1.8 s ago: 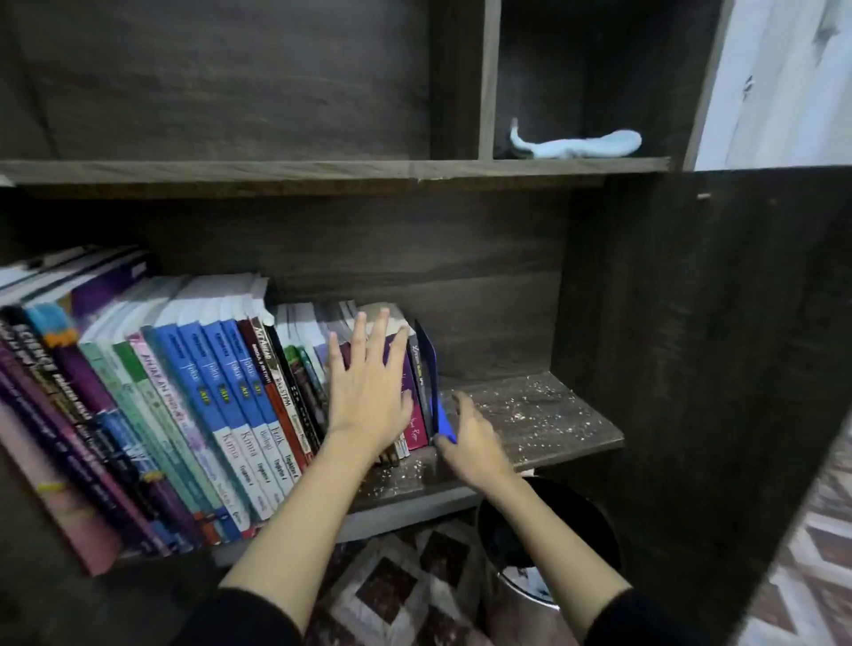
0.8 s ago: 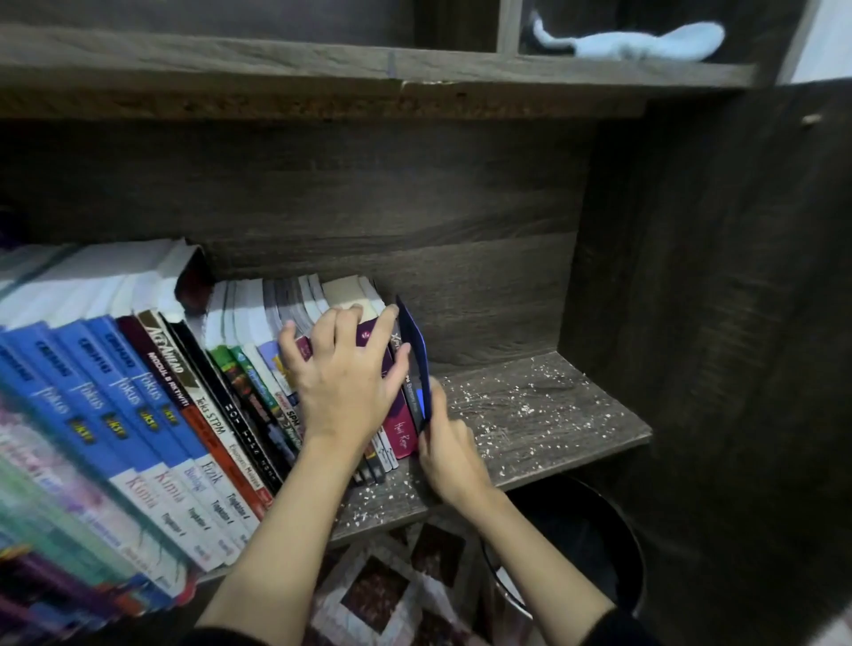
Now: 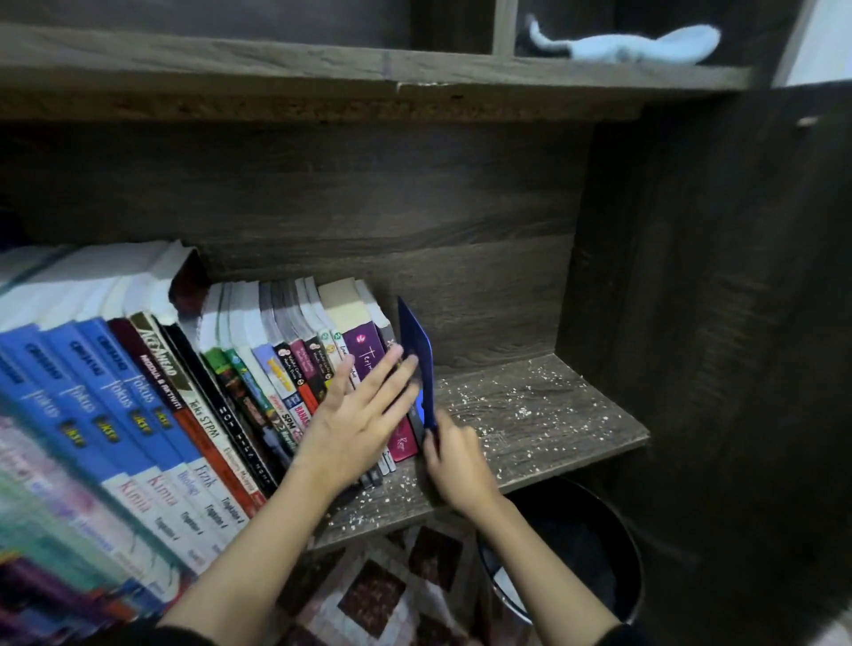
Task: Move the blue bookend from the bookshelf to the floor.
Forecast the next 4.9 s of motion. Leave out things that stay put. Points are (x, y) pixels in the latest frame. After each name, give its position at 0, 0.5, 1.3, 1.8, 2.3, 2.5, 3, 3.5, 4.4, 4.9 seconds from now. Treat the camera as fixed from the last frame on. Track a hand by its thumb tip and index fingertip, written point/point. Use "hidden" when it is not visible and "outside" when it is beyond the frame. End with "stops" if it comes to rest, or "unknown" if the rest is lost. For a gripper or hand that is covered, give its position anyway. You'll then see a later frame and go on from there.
blue metal bookend: (421, 376) (432, 378) (519, 385) (618, 377) (778, 599) outside outside outside stops
left hand: (373, 410)/(401, 370) (384, 423)/(406, 377) (403, 433)/(409, 390) (531, 428)/(536, 422) (637, 619)/(633, 589) outside outside outside outside (545, 580)/(553, 571)
right hand: (427, 427)/(424, 403) (445, 414)/(446, 384) (541, 428)/(540, 404) (660, 437)/(651, 419) outside outside outside outside outside (708, 624)/(699, 585)

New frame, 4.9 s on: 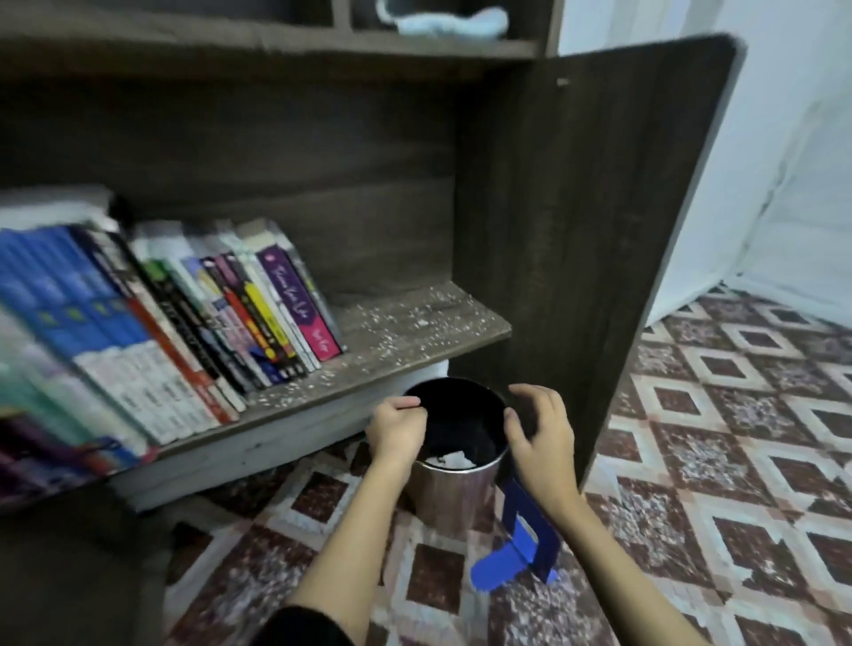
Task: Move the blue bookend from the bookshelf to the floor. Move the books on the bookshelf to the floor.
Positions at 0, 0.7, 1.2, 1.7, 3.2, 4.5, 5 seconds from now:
bunch of books with grey Ekonomi Asas cover: (296, 301) (296, 301) (299, 289) (304, 300) (307, 260) (313, 300) (220, 423)
left hand: (420, 414)/(424, 404) (249, 286)/(234, 245) (253, 268)/(218, 241) (250, 274)/(212, 243) (253, 244)/(221, 238) (237, 256)/(230, 270) (107, 431)/(120, 420)
right hand: (510, 409)/(508, 391) (302, 316)/(331, 281) (271, 296)/(305, 258) (270, 308)/(307, 267) (308, 299)/(332, 256) (305, 248)/(339, 204) (208, 450)/(225, 396)

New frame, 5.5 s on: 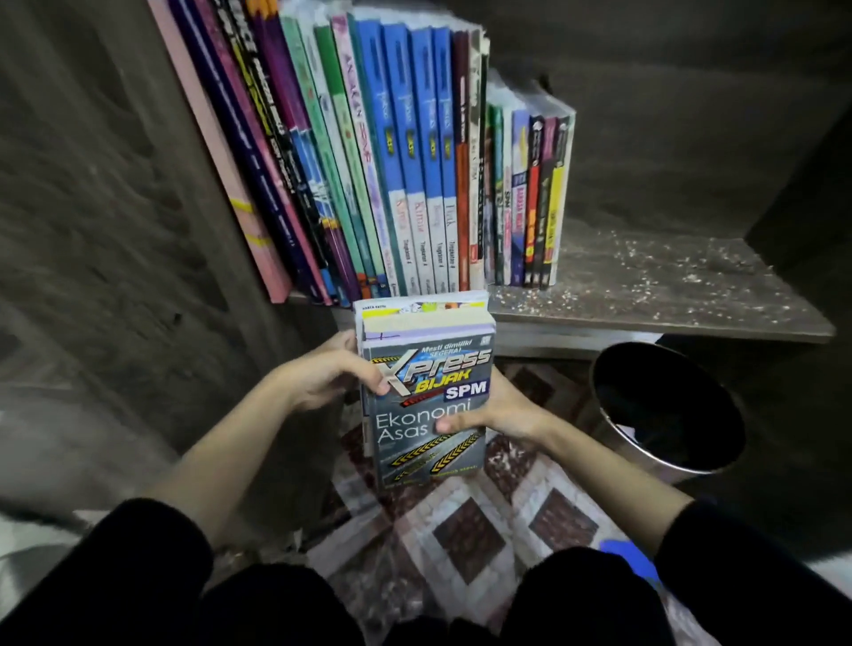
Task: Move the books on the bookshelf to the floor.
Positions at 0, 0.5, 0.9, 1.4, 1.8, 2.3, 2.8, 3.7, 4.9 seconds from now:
bunch of books with grey Ekonomi Asas cover: (426, 397) (415, 446) (400, 425) (378, 413) (384, 419) (385, 431) stops
bunch of books with pastel cartoon cover: (555, 200) (555, 200) (555, 200) (555, 200) (555, 200) (555, 200) (555, 200) (580, 164) (571, 161)
left hand: (381, 405)/(409, 350) (389, 417)/(394, 392) (389, 404)/(381, 400) (373, 399)/(367, 403) (381, 406)/(356, 407) (396, 387)/(395, 377) (448, 382)/(458, 366) (522, 171)/(566, 72) (503, 202)/(511, 118)
right hand: (439, 437)/(445, 374) (422, 459)/(422, 426) (396, 410)/(401, 412) (372, 393)/(380, 408) (380, 404)/(403, 412) (453, 383)/(463, 374) (503, 386)/(495, 380) (542, 176)/(578, 147) (527, 225)/(564, 197)

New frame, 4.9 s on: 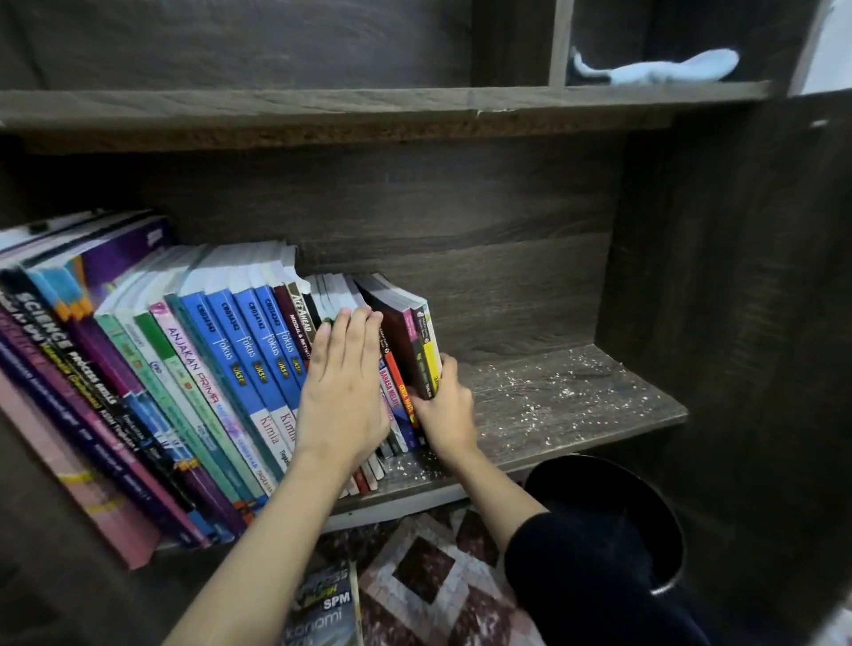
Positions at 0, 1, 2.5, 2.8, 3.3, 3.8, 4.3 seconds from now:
bunch of books with pastel cartoon cover: (415, 344) (437, 295) (393, 645) outside outside (308, 627) (309, 624)
left hand: (369, 389)/(357, 319) (464, 262)/(401, 291) outside/(357, 610) outside/(327, 624) outside (277, 618)/(266, 622) (277, 630)/(252, 620)
right hand: (406, 391)/(433, 357) (460, 422)/(475, 342) outside outside outside/(338, 637) (328, 619)/(328, 606) (325, 606)/(351, 638)

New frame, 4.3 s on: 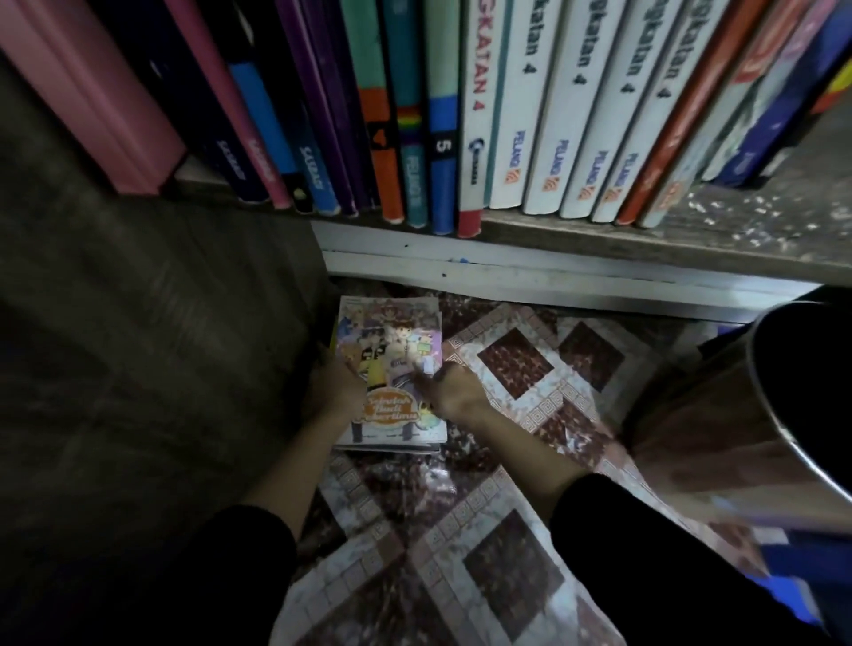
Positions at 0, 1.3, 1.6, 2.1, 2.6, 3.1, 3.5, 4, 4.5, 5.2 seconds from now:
bunch of books with pastel cartoon cover: (389, 373) (416, 374) stops
bunch of books with red Cerita Hantu cover: (779, 107) (779, 107) (779, 107) outside outside outside outside outside hidden hidden
left hand: (348, 363)/(320, 343) (675, 345)/(664, 338) outside unknown
right hand: (407, 362)/(431, 402) (775, 399)/(728, 359) outside outside outside outside outside outside unknown

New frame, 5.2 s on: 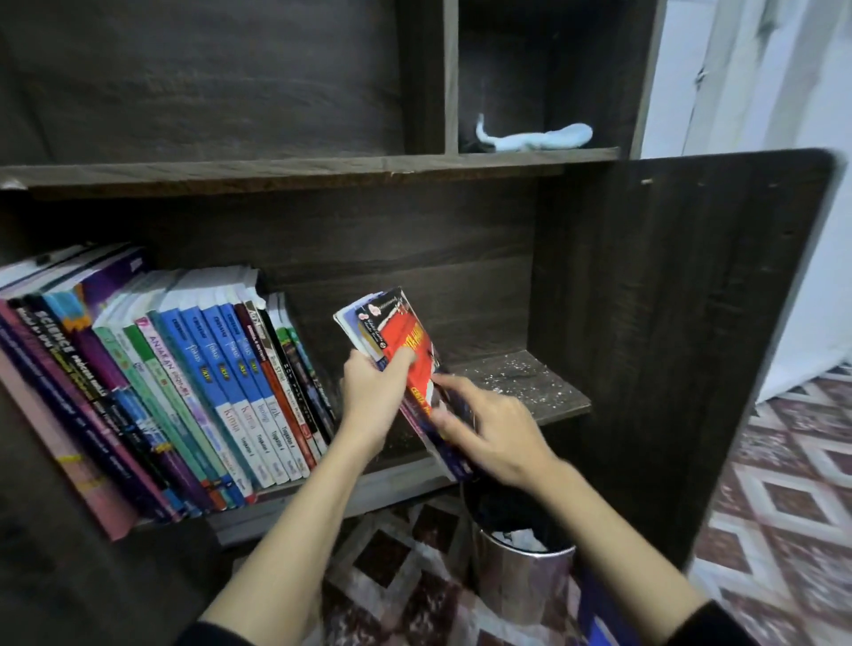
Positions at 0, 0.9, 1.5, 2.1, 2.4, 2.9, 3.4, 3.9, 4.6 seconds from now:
bunch of books with red Cerita Hantu cover: (403, 373) (399, 583) (368, 593) (364, 583) (360, 582) (359, 589) stops
bunch of thin green-spined books: (306, 380) (306, 380) (306, 380) (306, 380) (306, 380) (306, 380) (306, 380) (306, 380) (294, 362)
left hand: (418, 349)/(408, 353) (354, 603)/(371, 562) (344, 579)/(343, 566) (349, 579)/(340, 567) (359, 601)/(347, 576) (350, 597)/(357, 582) (328, 543)/(339, 539) (292, 396)/(290, 375) (278, 344)/(262, 298)
right hand: (431, 410)/(429, 371) (410, 608)/(424, 568) (371, 591)/(378, 588) (393, 588)/(389, 576) (389, 590)/(385, 581) (390, 573)/(390, 569) (368, 523)/(360, 521) (348, 432)/(344, 421) (308, 394)/(318, 366)

